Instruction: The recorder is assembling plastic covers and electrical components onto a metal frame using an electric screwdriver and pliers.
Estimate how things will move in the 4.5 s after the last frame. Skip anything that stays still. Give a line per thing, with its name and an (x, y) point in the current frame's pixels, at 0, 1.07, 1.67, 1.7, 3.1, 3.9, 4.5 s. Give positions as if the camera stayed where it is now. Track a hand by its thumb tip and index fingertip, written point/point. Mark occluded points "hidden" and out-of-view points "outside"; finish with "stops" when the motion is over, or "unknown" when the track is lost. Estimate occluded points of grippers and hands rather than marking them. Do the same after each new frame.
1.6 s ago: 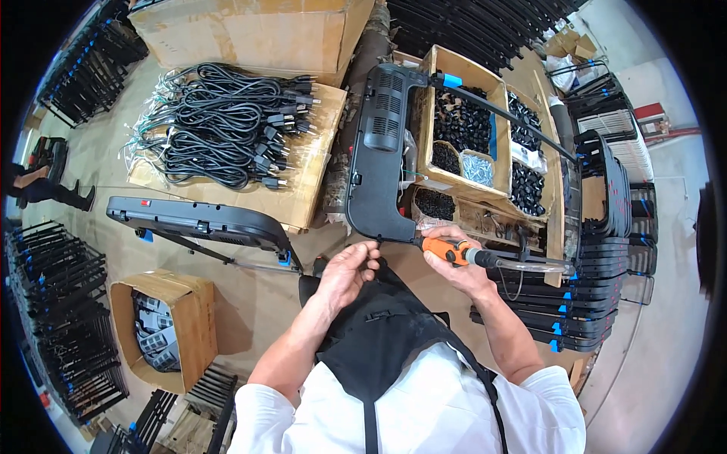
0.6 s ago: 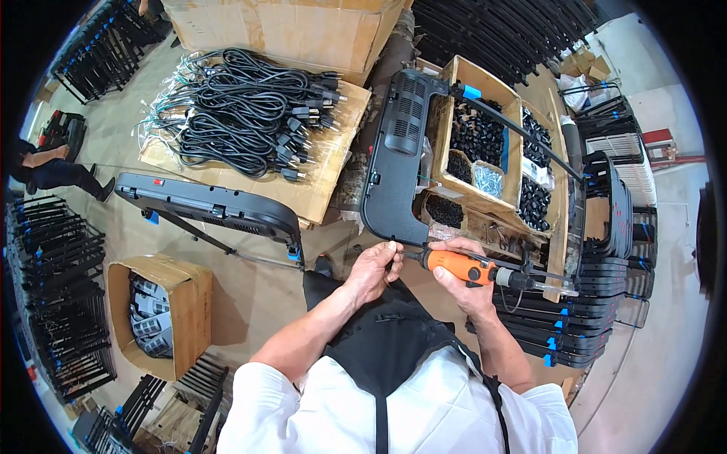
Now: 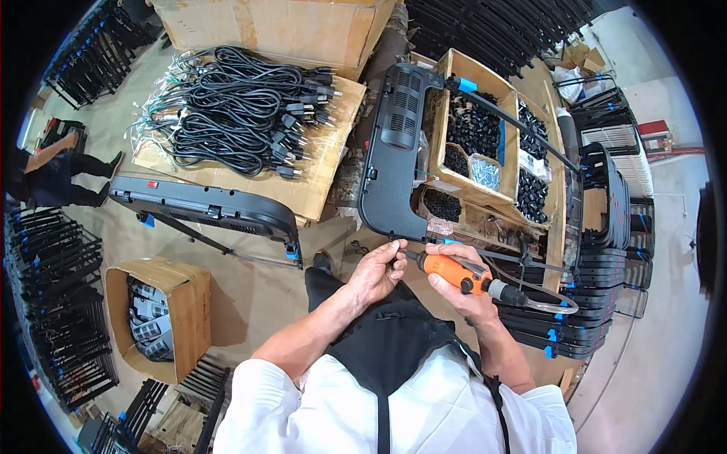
orange power screwdriver: (457, 274) (458, 281) (449, 263) (449, 262) (444, 246) (428, 205) (404, 193)
handful of small black screws: hidden hidden (397, 271) (397, 272) (377, 264) (380, 238) (377, 232)
left hand: (394, 243)/(403, 244) (395, 240)/(404, 250) (396, 248)/(409, 254) (396, 250)/(409, 257) (381, 238)/(389, 245) (373, 217)/(387, 218) (374, 233)/(383, 234)
right hand: (432, 281)/(441, 253) (433, 286)/(447, 258) (426, 265)/(437, 241) (425, 263)/(435, 239) (418, 251)/(425, 223) (403, 213)/(410, 184) (380, 202)/(382, 182)

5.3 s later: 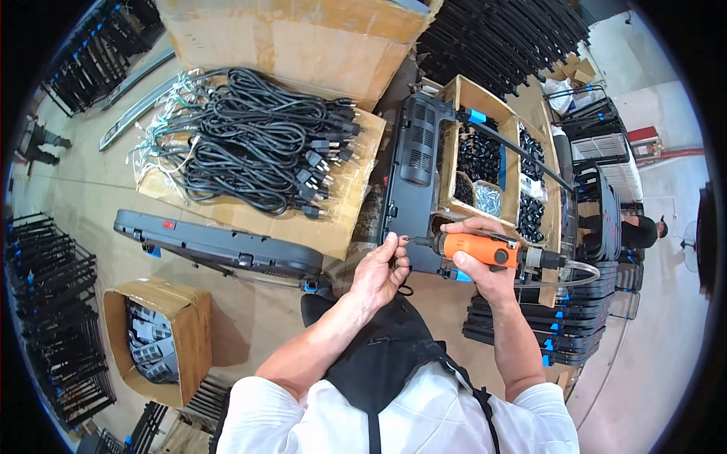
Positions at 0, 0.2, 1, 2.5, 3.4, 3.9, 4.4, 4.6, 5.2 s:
orange power screwdriver: (478, 250) (493, 232) (507, 104) (497, 97) (469, 84) (461, 79) (465, 76) (462, 75) (454, 71)
handful of small black screws: (393, 262) (414, 240) hidden hidden hidden hidden hidden hidden hidden
left hand: (391, 235)/(404, 241) (407, 211)/(421, 219) (465, 158)/(473, 162) (434, 117)/(443, 116) (450, 129)/(458, 132) (446, 132)/(450, 134) (420, 122)/(415, 114) (421, 113)/(413, 103) (415, 115)/(412, 106)
right hand: (457, 256)/(467, 224) (471, 239)/(480, 209) (493, 106)/(496, 92) (485, 101)/(482, 86) (454, 90)/(455, 78) (448, 89)/(447, 80) (452, 86)/(448, 73) (450, 84)/(446, 71) (441, 82)/(434, 66)

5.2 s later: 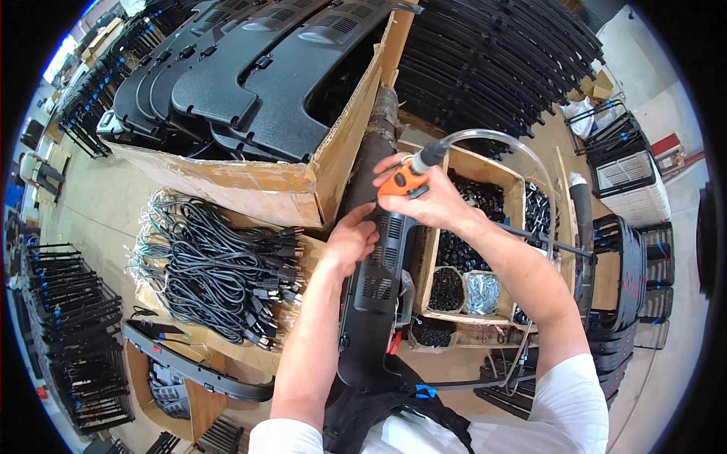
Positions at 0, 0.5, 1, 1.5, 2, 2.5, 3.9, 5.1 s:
orange power screwdriver: (406, 178) (383, 197) (385, 203) (383, 208) (488, 219) (464, 191) (414, 141) (421, 169)
left hand: (374, 227)/(376, 209) (369, 245)/(365, 220) (357, 252)/(365, 249) (366, 242)/(381, 245) (407, 224)/(419, 226) (402, 218)/(415, 215) (418, 146)/(394, 129) (362, 214)/(378, 220)
right hand: (384, 203)/(380, 175) (366, 222)/(360, 196) (370, 225)/(365, 208) (371, 228)/(366, 205) (466, 233)/(465, 203) (444, 204)/(439, 179) (401, 167)/(401, 156) (406, 191)/(406, 178)

